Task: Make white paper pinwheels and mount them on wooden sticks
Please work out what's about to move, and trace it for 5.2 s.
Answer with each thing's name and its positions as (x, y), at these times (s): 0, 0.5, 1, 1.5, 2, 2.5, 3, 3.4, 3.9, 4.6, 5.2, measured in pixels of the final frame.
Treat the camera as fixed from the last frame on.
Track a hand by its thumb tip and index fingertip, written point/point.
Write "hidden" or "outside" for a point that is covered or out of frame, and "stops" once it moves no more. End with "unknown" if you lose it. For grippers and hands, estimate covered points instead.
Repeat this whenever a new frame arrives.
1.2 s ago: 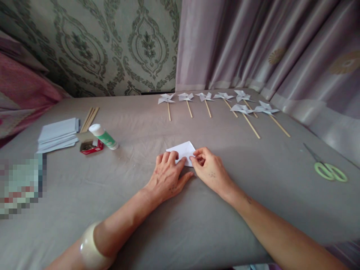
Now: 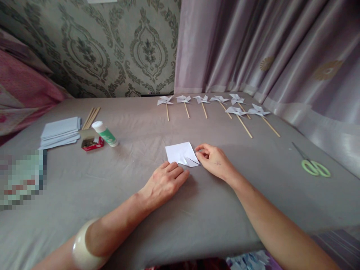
left hand: (185, 179)/(186, 177) (179, 174)/(183, 169) (176, 169)/(179, 167) (181, 172)/(180, 171) (184, 172)/(182, 170) (187, 170)/(183, 167) (187, 168)/(182, 168) (185, 165)/(182, 168) (185, 165)/(186, 163) stops
right hand: (198, 154)/(194, 152) (194, 161)/(187, 158) (184, 166)/(182, 167) (186, 163)/(183, 166) (187, 159)/(185, 159) (188, 157)/(189, 153) (189, 157)/(190, 151) (189, 157)/(189, 151) stops

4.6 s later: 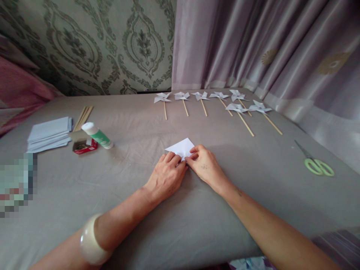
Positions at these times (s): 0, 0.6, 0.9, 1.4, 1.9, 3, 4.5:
white paper pinwheel: (182, 151) (182, 152) (182, 152) (183, 152) (183, 152) (184, 153) (172, 150)
left hand: (188, 168)/(186, 166) (187, 168)/(185, 167) (187, 168)/(184, 168) (187, 169)/(184, 168) (187, 168)/(183, 169) (184, 168)/(182, 169) (174, 164)/(177, 163)
right hand: (188, 158)/(189, 153) (189, 158)/(188, 155) (193, 159)/(186, 157) (192, 162)/(185, 161) (192, 159)/(186, 160) (209, 143)/(207, 142) (185, 154)/(182, 155)

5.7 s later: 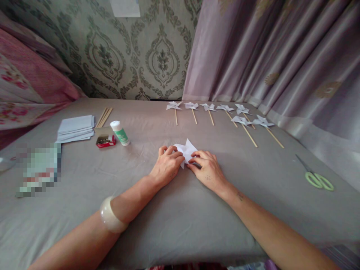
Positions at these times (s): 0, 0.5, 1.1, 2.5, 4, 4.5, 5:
left hand: (183, 161)/(183, 163) (182, 161)/(183, 163) (183, 161)/(184, 163) (182, 161)/(187, 160) (179, 157)/(182, 158) (176, 152)/(179, 152) (174, 152)/(176, 153)
right hand: (188, 165)/(188, 165) (189, 162)/(188, 164) (190, 157)/(190, 161) (190, 156)/(191, 159) (189, 156)/(184, 159) (193, 151)/(184, 153) (194, 153)/(186, 155)

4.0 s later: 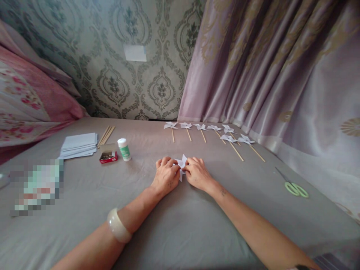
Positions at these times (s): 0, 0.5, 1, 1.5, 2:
right hand: (187, 170)/(182, 173) (190, 166)/(182, 168) (191, 167)/(184, 169) (187, 168)/(183, 171) (191, 163)/(186, 164)

